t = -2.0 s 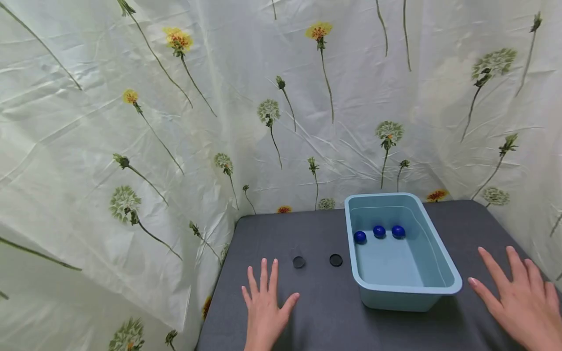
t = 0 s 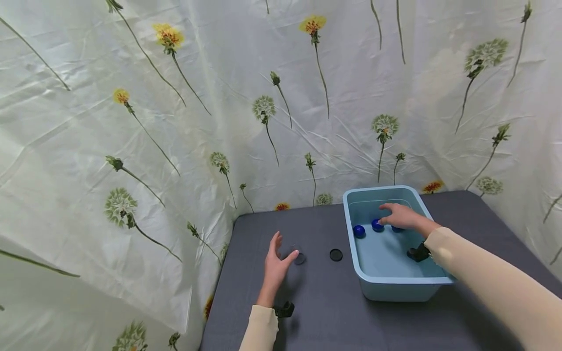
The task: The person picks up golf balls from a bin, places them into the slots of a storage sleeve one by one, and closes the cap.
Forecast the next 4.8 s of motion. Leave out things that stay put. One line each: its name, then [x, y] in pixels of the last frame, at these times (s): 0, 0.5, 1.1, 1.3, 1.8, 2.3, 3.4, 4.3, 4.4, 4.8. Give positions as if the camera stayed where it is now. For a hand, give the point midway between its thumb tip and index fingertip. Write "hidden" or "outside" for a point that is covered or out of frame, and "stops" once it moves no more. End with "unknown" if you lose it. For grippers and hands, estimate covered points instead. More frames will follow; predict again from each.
blue golf ball: [397, 229] [390, 234] [383, 238] [381, 240] [377, 237] [377, 234] [370, 226] [334, 247] [332, 248] [326, 252]
clear plastic storage sleeve: [299, 253] [299, 253] [298, 252] [299, 254] [297, 256] [295, 256] [295, 259] [304, 265] stops
left hand: [285, 242] [290, 242] [298, 245] [299, 246] [298, 248] [297, 249] [299, 253] [311, 260] [312, 262] [315, 263]
right hand: [379, 215] [381, 223] [382, 241] [382, 245] [375, 241] [374, 239] [365, 228] [329, 248] [327, 249] [322, 252]

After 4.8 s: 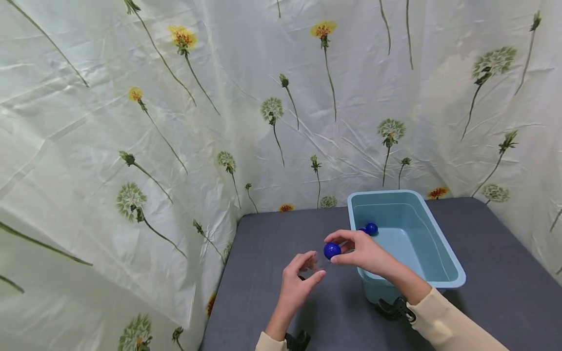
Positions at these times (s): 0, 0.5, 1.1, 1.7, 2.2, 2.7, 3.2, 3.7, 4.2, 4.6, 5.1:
blue golf ball: [332, 251] [330, 253] [303, 276] [303, 276] [302, 275] [301, 277] [298, 277] stops
blue golf ball: [371, 229] [371, 229] [371, 229] [371, 229] [371, 229] [371, 229] [371, 229] [374, 232] [375, 237] stops
right hand: [326, 252] [325, 255] [329, 249] [339, 221] [349, 206] [362, 210] [368, 220] [372, 226] [373, 237] [372, 240] [373, 243]

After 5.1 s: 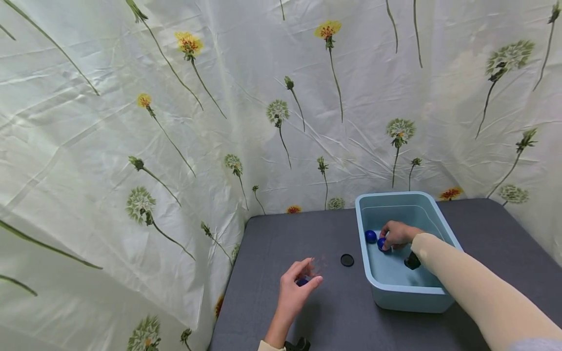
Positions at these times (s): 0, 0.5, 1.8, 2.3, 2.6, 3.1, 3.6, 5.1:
blue golf ball: [302, 283] [304, 283] [306, 280] [307, 279] [309, 278] [310, 281] [311, 283] [314, 285]
blue golf ball: [383, 244] [383, 241] [375, 239] [364, 239] [353, 247] [338, 256] [336, 258] [323, 279]
clear plastic storage sleeve: [313, 272] [313, 272] [316, 269] [317, 269] [319, 268] [321, 272] stops
left hand: [315, 270] [316, 270] [318, 268] [320, 266] [322, 265] [323, 266] [324, 270] [328, 271]
right hand: [383, 246] [383, 244] [370, 242] [358, 243] [347, 251] [332, 259] [331, 259] [342, 239]

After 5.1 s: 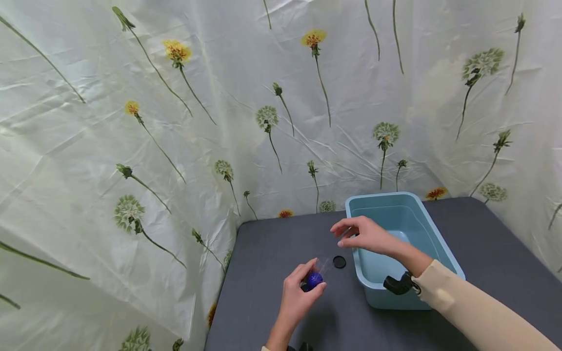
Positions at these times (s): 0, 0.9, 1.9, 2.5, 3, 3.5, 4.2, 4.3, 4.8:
blue golf ball: [360, 236] [360, 236] [360, 236] [361, 240] [364, 242] [366, 235] [369, 230] [370, 231] [364, 233]
right hand: [333, 240] [348, 218] [357, 228] [361, 240] [363, 245] [366, 240] [364, 235] stops

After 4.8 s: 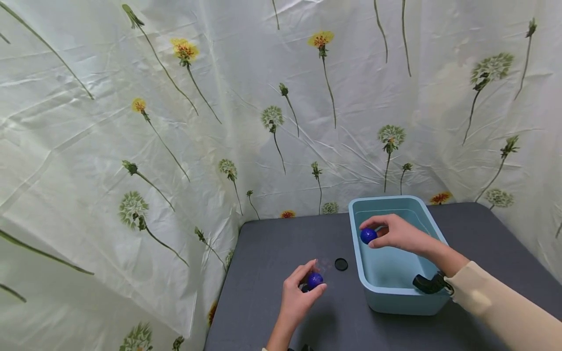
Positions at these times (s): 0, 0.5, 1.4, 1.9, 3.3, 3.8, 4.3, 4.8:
blue golf ball: [306, 288] [306, 287] [305, 289] [304, 291] [280, 298] [284, 299] [286, 297] [291, 295]
blue golf ball: [315, 281] [315, 280] [314, 282] [311, 284] [284, 289] [289, 289] [290, 288] [296, 286]
blue golf ball: [368, 236] [352, 244] [328, 259] [319, 272] [287, 278] [292, 278] [294, 278] [300, 275]
clear plastic storage sleeve: [317, 277] [316, 276] [316, 278] [314, 279] [285, 286] [290, 286] [291, 286] [297, 283]
round black cap: [341, 264] [341, 264] [341, 264] [341, 264] [341, 264] [337, 265] [334, 269] [331, 280]
left hand: [319, 274] [319, 273] [319, 276] [317, 277] [287, 283] [292, 283] [294, 282] [299, 280]
right hand: [364, 238] [347, 247] [323, 262] [323, 264] [329, 263] [333, 264] [332, 270] [328, 282]

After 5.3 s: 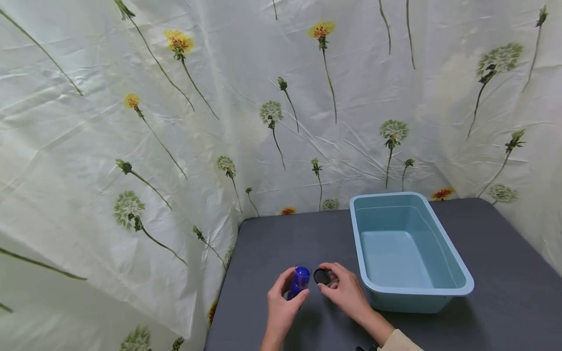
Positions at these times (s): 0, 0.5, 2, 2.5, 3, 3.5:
blue golf ball: [292, 294] [298, 296] [303, 302] [306, 300] [309, 298] [301, 284]
blue golf ball: [297, 287] [303, 288] [310, 294] [312, 292] [313, 290] [300, 275]
blue golf ball: [301, 276] [308, 278] [316, 286] [317, 283] [316, 281] [300, 266]
clear plastic storage sleeve: [298, 283] [304, 285] [312, 291] [313, 289] [314, 287] [300, 272]
round black cap: [321, 277] [320, 275] [325, 280] [323, 276] [323, 272] [299, 256]
left hand: [301, 280] [306, 281] [318, 289] [318, 287] [318, 282] [299, 266]
right hand: [317, 279] [313, 277] [316, 285] [315, 280] [314, 276] [324, 264]

